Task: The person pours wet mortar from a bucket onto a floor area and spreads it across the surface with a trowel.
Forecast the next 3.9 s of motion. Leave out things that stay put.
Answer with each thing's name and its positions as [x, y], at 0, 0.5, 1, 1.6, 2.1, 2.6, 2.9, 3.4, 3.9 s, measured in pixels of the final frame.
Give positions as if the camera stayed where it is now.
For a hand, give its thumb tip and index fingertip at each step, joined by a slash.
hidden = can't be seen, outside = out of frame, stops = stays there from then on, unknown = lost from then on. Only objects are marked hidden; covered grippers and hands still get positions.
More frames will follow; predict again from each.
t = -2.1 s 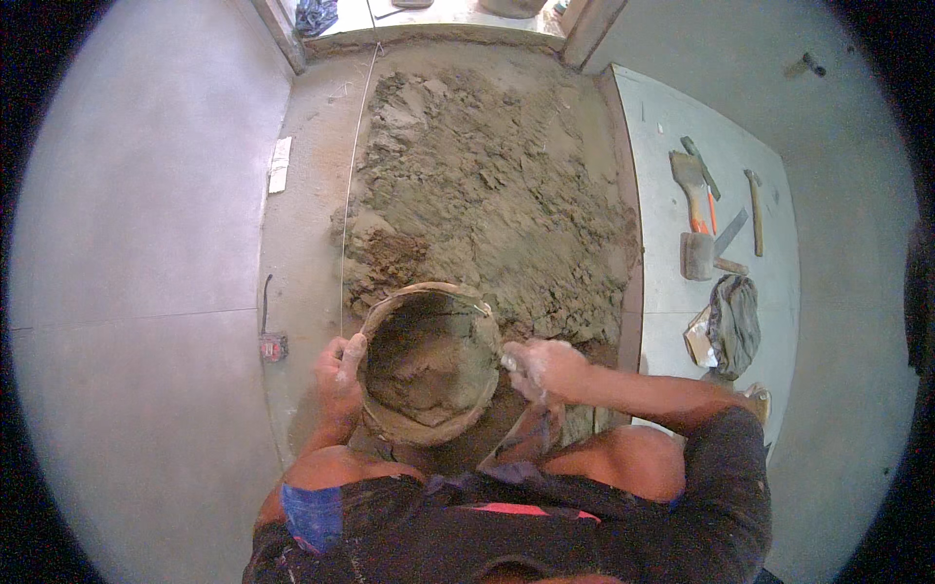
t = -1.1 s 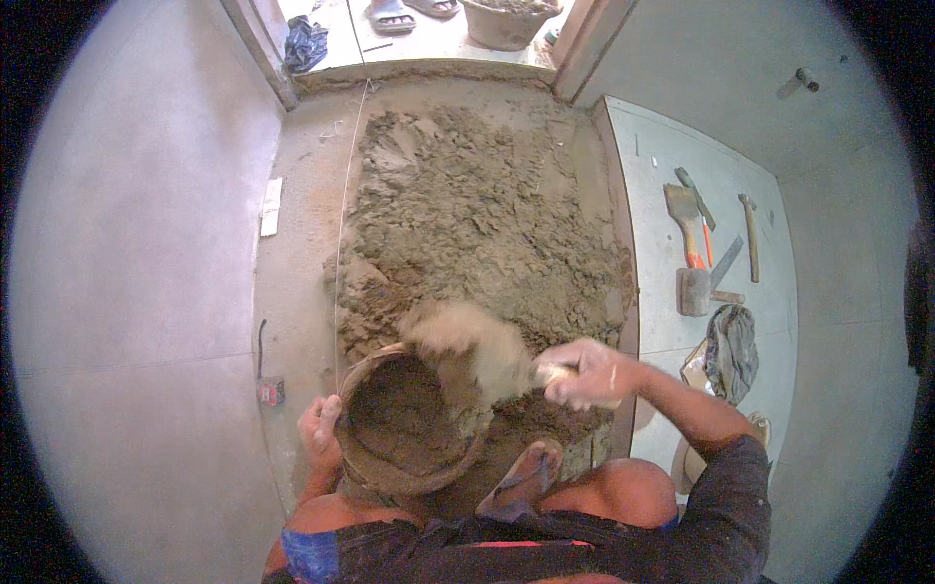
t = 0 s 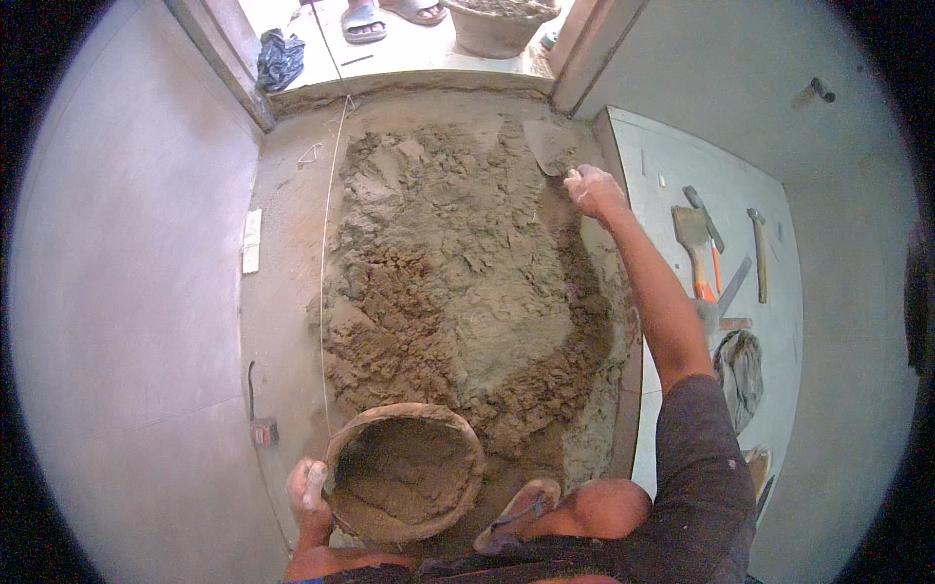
mortar-stained white bucket: [403, 472] [400, 471] [400, 471] [401, 471] [405, 471] [425, 478] stops
wooden-handled steel trowel: [558, 158] [586, 153] [598, 161] [526, 165] [504, 314] [489, 487] [426, 542] [442, 475] [418, 525]
left hand: [320, 463]/[321, 480] [316, 464]/[320, 481] [317, 464]/[318, 479] [316, 460]/[323, 475] [329, 452]/[337, 468] [380, 460]/[377, 462] [369, 452]/[367, 467] [362, 450]/[361, 469] [361, 446]/[362, 465]
right hand: [570, 175]/[579, 172] [577, 175]/[590, 179] [602, 157]/[597, 169] [528, 163]/[521, 177] [553, 340]/[561, 317] [527, 476]/[529, 458] [493, 516]/[487, 499] [521, 454]/[505, 427] [474, 511]/[468, 496]

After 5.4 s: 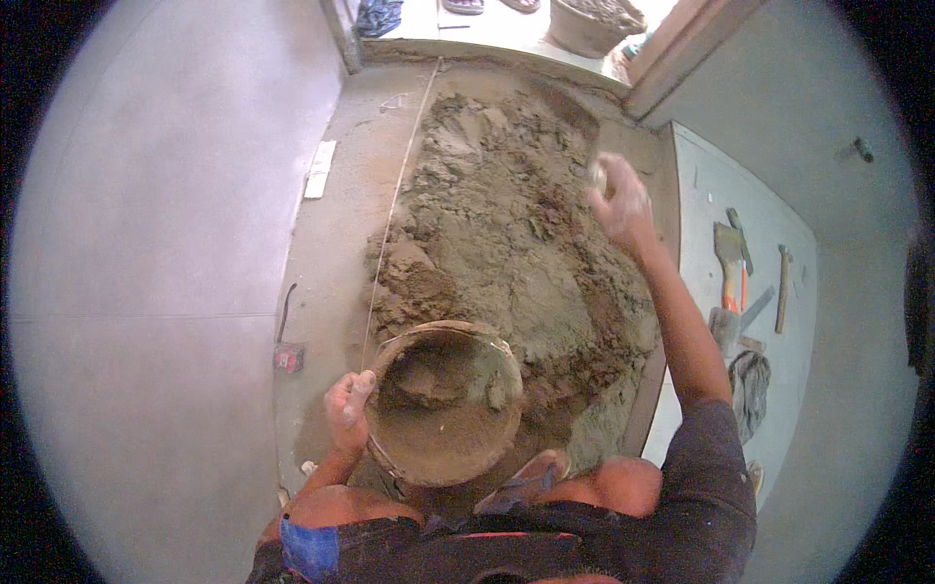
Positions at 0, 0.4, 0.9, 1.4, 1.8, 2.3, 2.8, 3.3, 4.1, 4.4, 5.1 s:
mortar-stained white bucket: [444, 403] [462, 403] [469, 411] [467, 412] [463, 413] [476, 409] [461, 408] [458, 411] [456, 415] [457, 415] [440, 410]
wooden-handled steel trowel: [581, 131] [539, 374] [517, 414] [539, 443] [539, 443] [539, 443] [491, 409] [501, 408] [463, 429] [476, 429] [470, 405]
left hand: [364, 376]/[366, 398] [397, 369]/[392, 387] [415, 379]/[405, 399] [408, 383]/[401, 401] [402, 383]/[400, 398] [398, 384]/[392, 404] [400, 381]/[397, 400] [414, 381]/[404, 399] [416, 382]/[409, 397] [419, 381]/[410, 400] [376, 373]/[375, 394]
right hand: [595, 185]/[598, 163] [550, 396]/[539, 373] [536, 418]/[532, 400] [561, 419]/[568, 382] [650, 404]/[663, 369] [674, 273]/[676, 265] [528, 440]/[544, 422] [540, 412]/[539, 390] [548, 435]/[531, 409] [540, 429]/[538, 405] [555, 413]/[541, 406]

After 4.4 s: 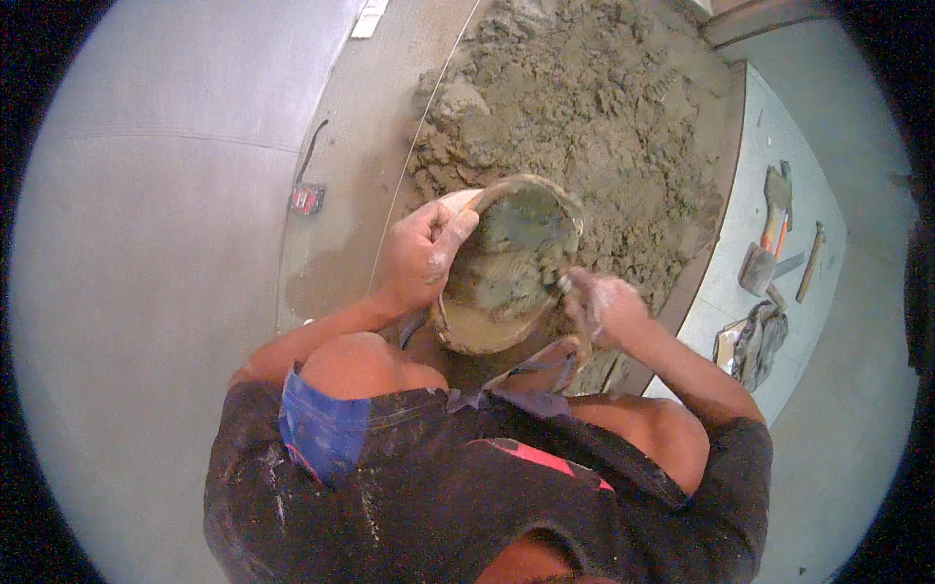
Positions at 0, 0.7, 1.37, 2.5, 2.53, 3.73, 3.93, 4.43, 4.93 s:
mortar-stained white bucket: [505, 263] [481, 259] [487, 249] [490, 251] [478, 257] [498, 252] [482, 257] [493, 257] [560, 233]
wooden-handled steel trowel: [532, 277] [557, 225] outside [666, 27] [648, 24] [678, 28] [669, 31] [721, 117] [679, 255]
left hand: [470, 215]/[453, 238] [415, 206]/[408, 232] [419, 211]/[410, 237] [415, 205]/[404, 231] [406, 212]/[395, 239] [419, 205]/[408, 232] [406, 212]/[397, 239] [439, 215]/[418, 231] [527, 194]/[500, 190]
right hand: [578, 306]/[579, 280] [611, 283]/[593, 274] [614, 2]/outside [650, 36]/[646, 43] [640, 33]/[634, 40] [659, 57]/[661, 59] [656, 61]/[657, 63] [679, 167]/[681, 165] [614, 268]/[617, 248]

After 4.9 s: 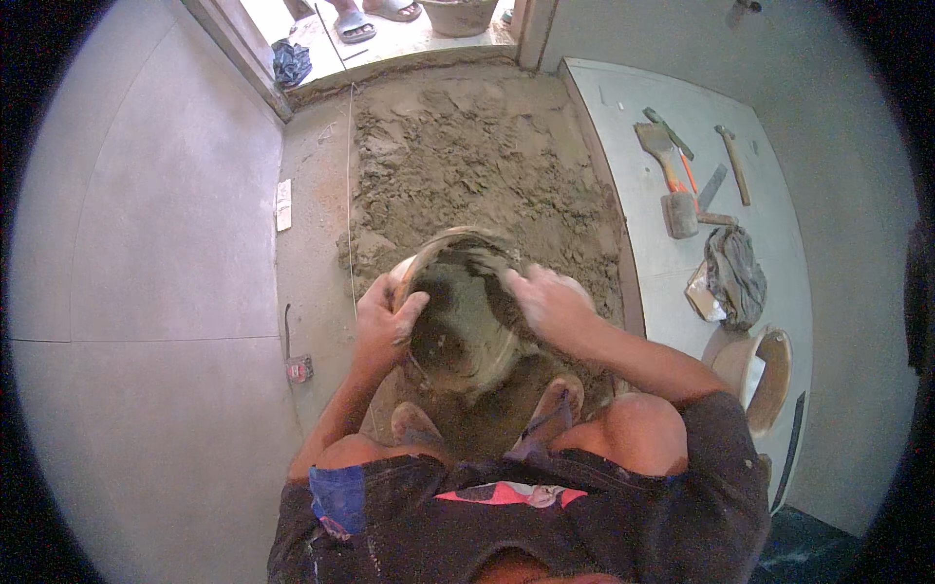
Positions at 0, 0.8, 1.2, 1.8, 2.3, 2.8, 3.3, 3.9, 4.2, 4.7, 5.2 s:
mortar-stained white bucket: [462, 307] [454, 317] [443, 319] [406, 294] [304, 302] [278, 308] [283, 322] stops
wooden-handled steel trowel: [494, 269] [506, 265] [495, 341] [439, 342] [536, 275] [608, 267] [601, 288] [609, 298] [562, 281] [593, 230] [506, 255]
left hand: [421, 294]/[404, 301] [447, 306]/[429, 305] [445, 323]/[429, 318] [351, 306]/[345, 312] [246, 322]/[250, 324] [226, 342]/[227, 337] [232, 353]/[239, 350] unknown
right hand: [524, 306]/[519, 291] [534, 297]/[530, 284] [517, 352]/[515, 343] [492, 372]/[479, 358] [574, 331]/[571, 305] [618, 314]/[631, 293] [605, 325]/[615, 325] [613, 307]/[600, 321] [574, 307]/[575, 318] [607, 267]/[619, 262] [529, 284]/[544, 281]

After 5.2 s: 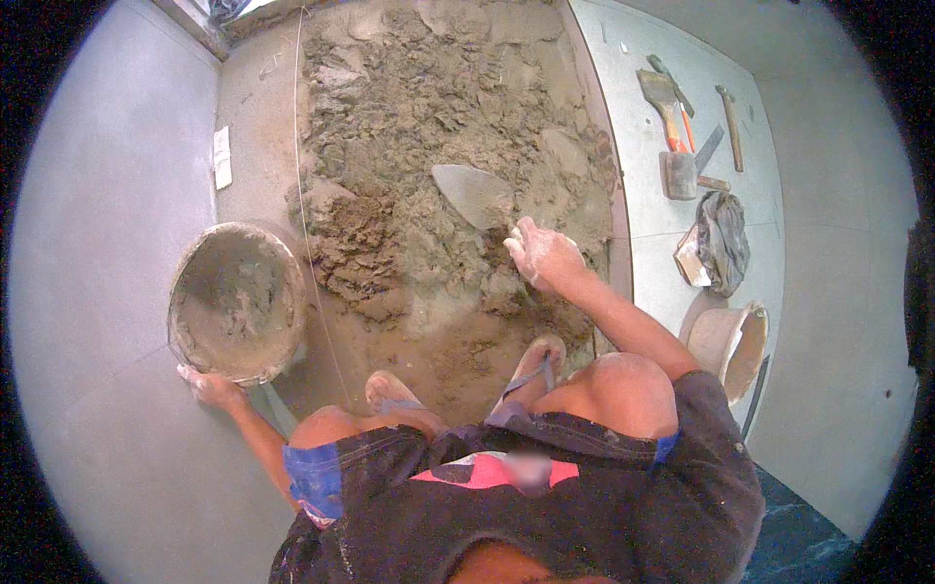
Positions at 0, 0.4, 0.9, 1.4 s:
wooden-handled steel trowel: [485, 204] [531, 135] [538, 133] [580, 137]
right hand: [513, 239]/[529, 234] [542, 163]/[559, 162] [551, 162]/[567, 163] [581, 170]/[584, 173]

